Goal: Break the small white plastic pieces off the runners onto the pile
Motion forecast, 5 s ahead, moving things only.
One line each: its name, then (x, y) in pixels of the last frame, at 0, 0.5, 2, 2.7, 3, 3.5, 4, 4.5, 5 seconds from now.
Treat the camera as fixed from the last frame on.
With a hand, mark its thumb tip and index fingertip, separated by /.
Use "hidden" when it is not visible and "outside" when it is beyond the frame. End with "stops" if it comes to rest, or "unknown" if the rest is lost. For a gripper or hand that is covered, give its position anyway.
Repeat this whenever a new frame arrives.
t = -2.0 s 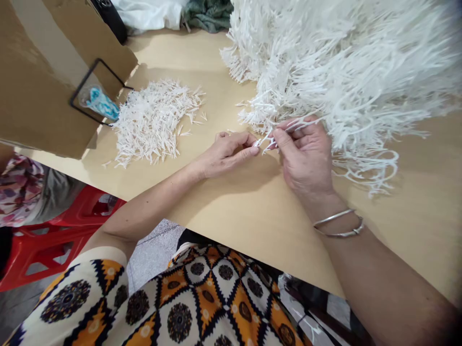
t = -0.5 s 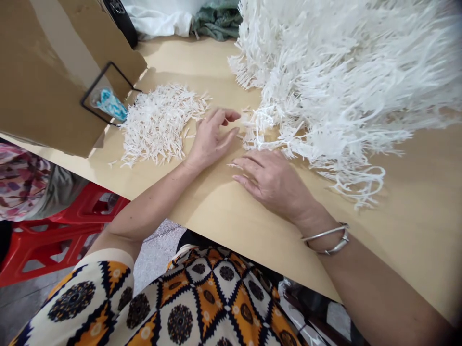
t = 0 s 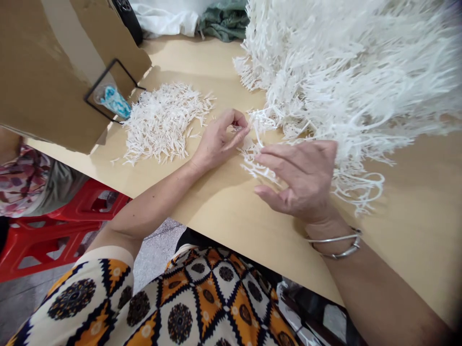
white plastic runner with clustered small pieces: (261, 157) (268, 145) (259, 160) (264, 155) (263, 158) (267, 152) stops
left hand: (254, 129)/(244, 131) (268, 152)/(251, 145) (269, 150)/(255, 150) (269, 144)/(262, 142) (267, 148)/(256, 152) (243, 116)/(231, 117) (275, 154)/(262, 153) (275, 159)/(260, 158) (272, 159)/(262, 159)
right hand: (250, 188)/(255, 162) (264, 151)/(276, 141) (266, 154)/(268, 161) (268, 150)/(272, 148) (265, 155)/(269, 152) (276, 147)/(281, 143) (271, 149)/(275, 146) (267, 152)/(272, 148) (265, 155)/(271, 150)

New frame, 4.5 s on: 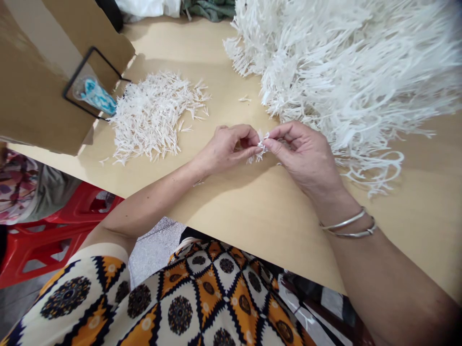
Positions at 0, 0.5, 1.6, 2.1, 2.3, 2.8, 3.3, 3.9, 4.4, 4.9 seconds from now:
white plastic runner with clustered small pieces: (262, 145) (263, 145) (263, 147) (262, 141) (263, 143) (275, 138) (268, 135) (266, 133) (267, 150) (269, 157)
left hand: (271, 150)/(255, 150) (267, 151)/(257, 151) (270, 149)/(257, 150) (228, 102)/(224, 86) (267, 141)/(263, 137) (276, 149)/(262, 153) (229, 105)/(222, 95) (263, 130)/(258, 122) (260, 136)/(259, 125) (271, 145)/(258, 139)
right hand: (262, 144)/(267, 139) (261, 147)/(267, 141) (261, 145)/(267, 141) (265, 141)/(275, 137) (263, 141)/(275, 138) (275, 134)/(283, 131) (283, 129)/(286, 121) (284, 128)/(275, 123) (272, 143)/(263, 142) (260, 145)/(273, 154)

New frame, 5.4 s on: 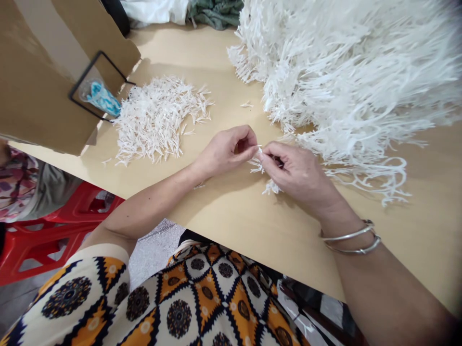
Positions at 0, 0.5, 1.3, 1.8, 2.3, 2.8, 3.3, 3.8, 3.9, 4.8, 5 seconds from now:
white plastic runner with clustered small pieces: (266, 170) (266, 166) (267, 171) (266, 165) (268, 168) (268, 171) (274, 159) (275, 157) (276, 156) (266, 160) (268, 159)
left hand: (262, 147)/(252, 149) (248, 123)/(244, 115) (233, 127)/(232, 132) (264, 145)/(256, 139) (257, 141)/(252, 144) (214, 111)/(215, 112) (239, 130)/(241, 133) (249, 180)/(243, 179) (239, 147)/(237, 146) (261, 147)/(253, 154) (264, 150)/(254, 156)
right hand: (261, 158)/(274, 170) (262, 151)/(265, 155) (260, 161)/(265, 165) (262, 150)/(266, 152) (263, 153)/(267, 156) (262, 158)/(269, 164) (271, 141)/(279, 145) (274, 139)/(279, 143) (273, 140)/(279, 143) (262, 142)/(270, 146) (266, 138)/(273, 143)

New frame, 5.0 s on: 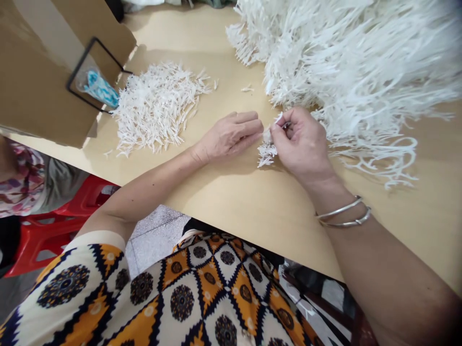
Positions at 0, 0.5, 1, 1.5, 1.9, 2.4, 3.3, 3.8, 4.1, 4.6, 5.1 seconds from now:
white plastic runner with clustered small pieces: (269, 145) (270, 144) (266, 144) (282, 130) (271, 134) (264, 125) (264, 132) (277, 127) (264, 137) stops
left hand: (264, 134)/(254, 142) (258, 121)/(251, 111) (261, 130)/(251, 137) (270, 149)/(259, 156) (244, 103)/(230, 99) (254, 106)/(247, 122) (267, 130)/(264, 118) (265, 148)/(267, 150) (236, 98)/(225, 92) (263, 124)/(251, 133) (261, 129)/(249, 137)
right hand: (266, 123)/(273, 128) (268, 126)/(277, 128) (264, 128)/(271, 131) (279, 117)/(289, 120) (276, 121)/(283, 118) (268, 127)/(284, 110) (262, 133)/(264, 133) (267, 138)/(267, 139) (267, 134)/(267, 136) (255, 138)/(260, 129) (262, 141)/(260, 138)

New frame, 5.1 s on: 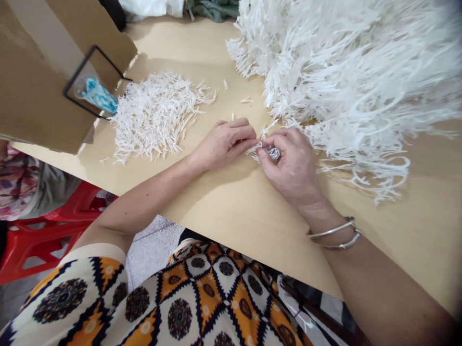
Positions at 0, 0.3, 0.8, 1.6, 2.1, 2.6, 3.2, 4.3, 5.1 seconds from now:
left hand: (261, 142)/(249, 148) (244, 113)/(235, 129) (264, 143)/(254, 132) (230, 108)/(218, 108) (257, 136)/(253, 140) (256, 132)/(252, 138) (250, 138)/(250, 142) (240, 130)/(239, 135) (254, 140)/(253, 142)
right hand: (262, 152)/(260, 150) (266, 151)/(267, 154) (269, 143)/(266, 148) (279, 138)/(280, 144) (269, 140)/(271, 136) (264, 146)/(269, 145) (265, 145)/(269, 145) (256, 153)/(261, 152) (269, 142)/(277, 140)

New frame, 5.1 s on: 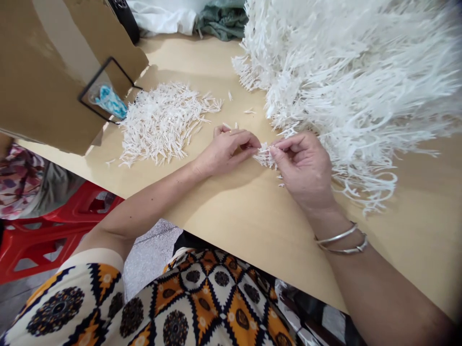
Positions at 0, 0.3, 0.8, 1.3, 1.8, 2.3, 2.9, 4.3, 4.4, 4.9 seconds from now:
white plastic runner with clustered small pieces: (268, 154) (262, 153) (266, 152) (265, 152) (256, 158) (270, 153) (267, 152) (266, 151) (268, 153) (264, 151)
left hand: (256, 148)/(255, 150) (247, 142)/(247, 147) (251, 132)/(250, 124) (252, 139)/(259, 130) (227, 126)/(230, 128) (267, 148)/(257, 148) (262, 147)/(259, 143) (245, 128)/(250, 121) (264, 142)/(256, 141) (254, 145)/(250, 148)
right hand: (270, 150)/(278, 149) (260, 155)/(268, 155) (271, 145)/(285, 147) (266, 151)/(279, 151) (254, 164)/(258, 164) (271, 149)/(281, 151) (267, 152)/(278, 147) (268, 150)/(278, 150) (268, 150)/(278, 150) (262, 154)/(273, 153)

